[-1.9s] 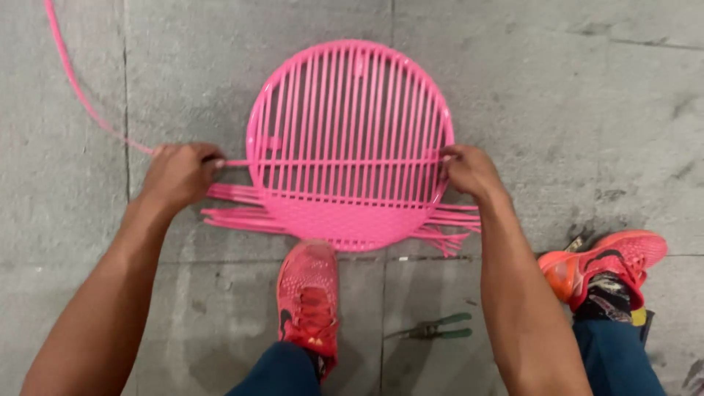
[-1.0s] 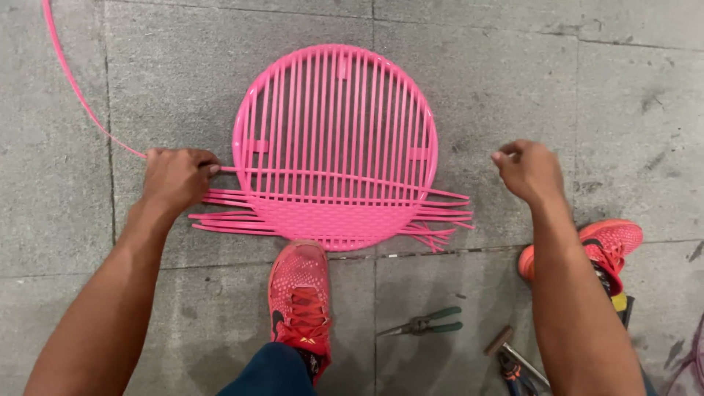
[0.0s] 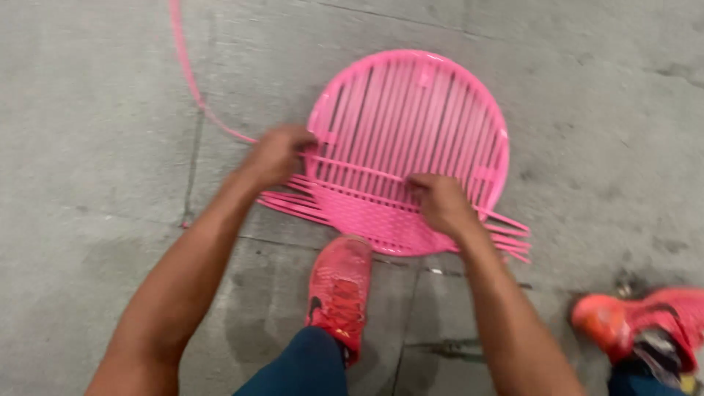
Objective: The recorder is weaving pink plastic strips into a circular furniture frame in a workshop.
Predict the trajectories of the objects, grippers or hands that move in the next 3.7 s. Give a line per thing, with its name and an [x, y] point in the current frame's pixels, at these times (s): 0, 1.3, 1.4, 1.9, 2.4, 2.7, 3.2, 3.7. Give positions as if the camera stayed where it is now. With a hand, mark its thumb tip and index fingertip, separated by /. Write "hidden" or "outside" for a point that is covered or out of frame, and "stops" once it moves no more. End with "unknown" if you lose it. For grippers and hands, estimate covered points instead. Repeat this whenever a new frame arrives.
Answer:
long pink plastic strip: [299, 154] [284, 167] [286, 166] [277, 163] [282, 168] [284, 171] [283, 166] [280, 162]
left hand: [292, 151]/[307, 139] [297, 178]/[320, 176] [296, 180]/[320, 177] [328, 184]/[348, 176] [337, 182]/[357, 182] [350, 191]/[364, 189] [402, 218]/[424, 180] [399, 233]/[419, 178]
right hand: [421, 187]/[414, 178] [366, 187]/[335, 177] [366, 186]/[336, 177] [379, 187]/[360, 180] [406, 187]/[387, 184] [404, 202]/[384, 195] [458, 195]/[450, 176] [439, 226]/[442, 180]

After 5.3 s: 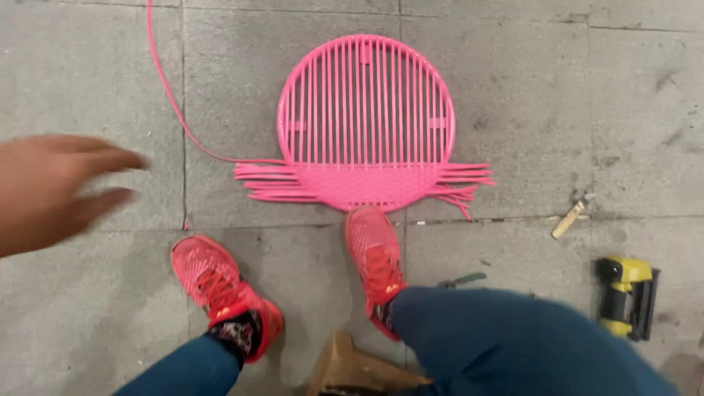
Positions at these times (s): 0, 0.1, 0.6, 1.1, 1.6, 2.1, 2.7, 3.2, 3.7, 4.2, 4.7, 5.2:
long pink plastic strip: [264, 161] [264, 161] [263, 156] [257, 169] [257, 169] [213, 167] [198, 169] [195, 182] [219, 173] [247, 168] [250, 169] [251, 159]
green-handled snips: [453, 283] [453, 283] [453, 283] [453, 283] [453, 283] [453, 283] [441, 226] [234, 193] [365, 220] hidden hidden hidden
left hand: [94, 211]/[112, 169] [186, 189]/[202, 150] [294, 165]/[274, 135] [312, 177]/[316, 156] [378, 206]/[383, 171] [225, 182]/[226, 154] [220, 175]/[220, 172] [214, 174]/[209, 176] [241, 163]/[246, 156] [282, 152]/[278, 155] [277, 154]/[269, 157] [257, 162]/[257, 162]
right hand: [465, 315]/[464, 297] [462, 258]/[459, 242] [437, 168]/[434, 152] [445, 180]/[439, 173] [418, 181]/[401, 170] [413, 304]/[410, 289] [437, 251]/[442, 236] [238, 200]/[232, 202] [373, 242]/[372, 223] [328, 177]/[330, 182] [301, 143]/[307, 144] [314, 145]/[331, 152]

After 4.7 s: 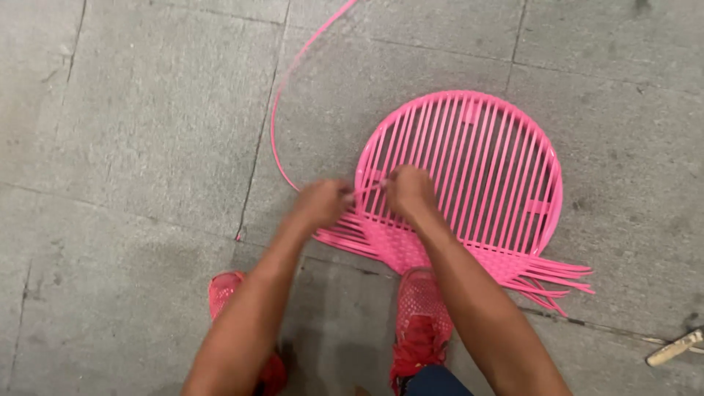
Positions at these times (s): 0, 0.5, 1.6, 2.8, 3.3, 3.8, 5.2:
long pink plastic strip: [319, 200] [321, 187] [337, 192] [340, 191] [341, 183] [336, 190] [335, 193]
left hand: [350, 188]/[341, 189] [327, 191]/[327, 189] [322, 191]/[318, 192] [329, 188]/[325, 187] [341, 188]/[334, 188] [325, 190]/[328, 189] [340, 200]/[350, 201]
right hand: [379, 180]/[385, 179] [392, 182]/[410, 191] [456, 189]/[470, 194] [519, 196]/[532, 200] [540, 222]/[547, 219] [644, 222]/[647, 205] [390, 204]/[364, 196]

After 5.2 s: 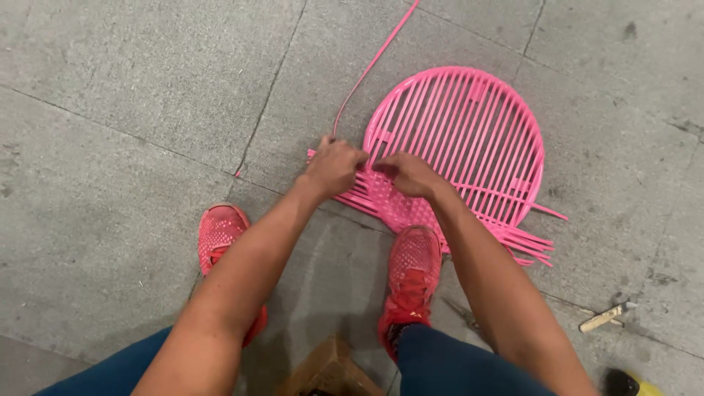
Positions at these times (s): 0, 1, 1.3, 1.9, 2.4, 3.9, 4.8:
long pink plastic strip: [347, 157] [381, 133] [390, 136] [410, 141] [393, 142] [399, 147] [486, 90]
left hand: [353, 164]/[361, 168] [359, 151]/[372, 139] [361, 154]/[375, 142] [403, 205]/[429, 163] [405, 174]/[426, 172] [451, 214]/[471, 211] [351, 145]/[372, 145]
right hand: [398, 178]/[373, 166] [404, 159]/[386, 144] [407, 162]/[385, 149] [470, 187]/[452, 172] [461, 186]/[444, 178] [504, 225]/[487, 218] [515, 239]/[492, 225]

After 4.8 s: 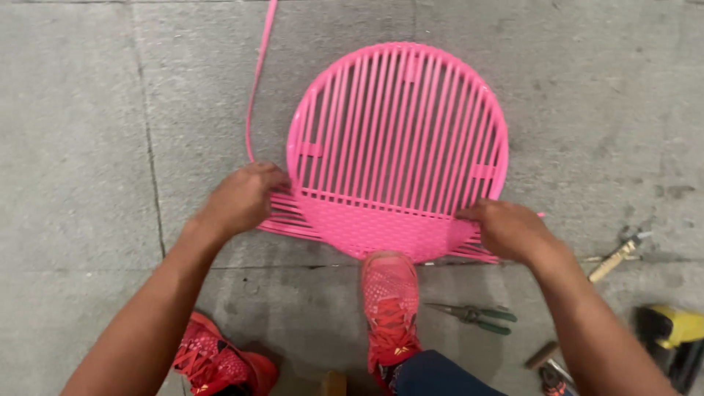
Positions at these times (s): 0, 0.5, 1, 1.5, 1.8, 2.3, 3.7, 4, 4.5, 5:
round pink woven frame: [397, 153] [397, 153] [397, 168] [394, 162] [389, 166] [383, 162] [379, 170] [385, 168] [399, 167] [387, 157]
left hand: [262, 197]/[287, 186] [300, 239]/[301, 195] [317, 224]/[310, 219] [303, 185]/[300, 171] [304, 204]/[298, 189] [307, 217]/[301, 193] [298, 212]/[291, 202] [301, 213]/[303, 199] [274, 227]/[286, 215] [301, 215]/[313, 201]
right hand: [478, 226]/[451, 216] [311, 251]/[311, 199] [312, 228]/[311, 190] [319, 226]/[320, 180] [310, 235]/[317, 196] [342, 251]/[349, 197] [296, 237]/[299, 213] [297, 236]/[301, 213] [390, 268]/[406, 235] [452, 245]/[450, 245]

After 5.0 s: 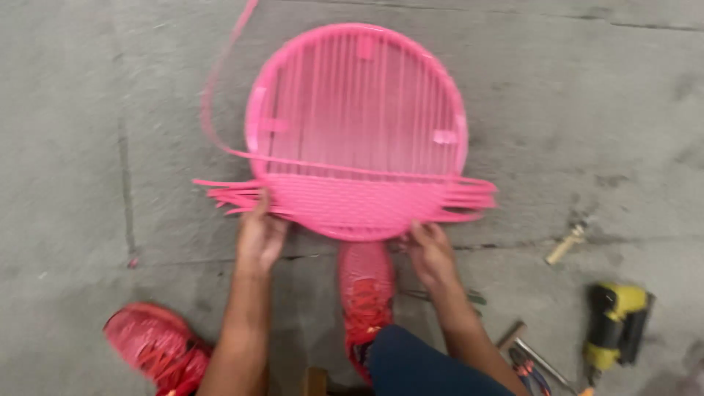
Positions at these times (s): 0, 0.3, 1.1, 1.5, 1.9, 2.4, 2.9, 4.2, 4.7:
round pink woven frame: [356, 132] [351, 118] [355, 154] [360, 148] [353, 141] [346, 137] [360, 152] [356, 134] [357, 140]
left hand: [273, 188]/[285, 177] [309, 206]/[311, 205] [345, 245]/[334, 268] [428, 241]/[445, 207] [422, 228]/[437, 206] [418, 227]/[433, 208] [414, 260]/[421, 205] [378, 247]/[390, 192] [373, 253]/[386, 200]
right hand: [418, 221]/[416, 221] [402, 217]/[395, 226] [456, 209]/[459, 208] [464, 217]/[467, 208] [448, 216]/[451, 222] [438, 222]/[442, 225] [448, 228]/[449, 217] [398, 237]/[402, 190] [398, 249]/[403, 203]

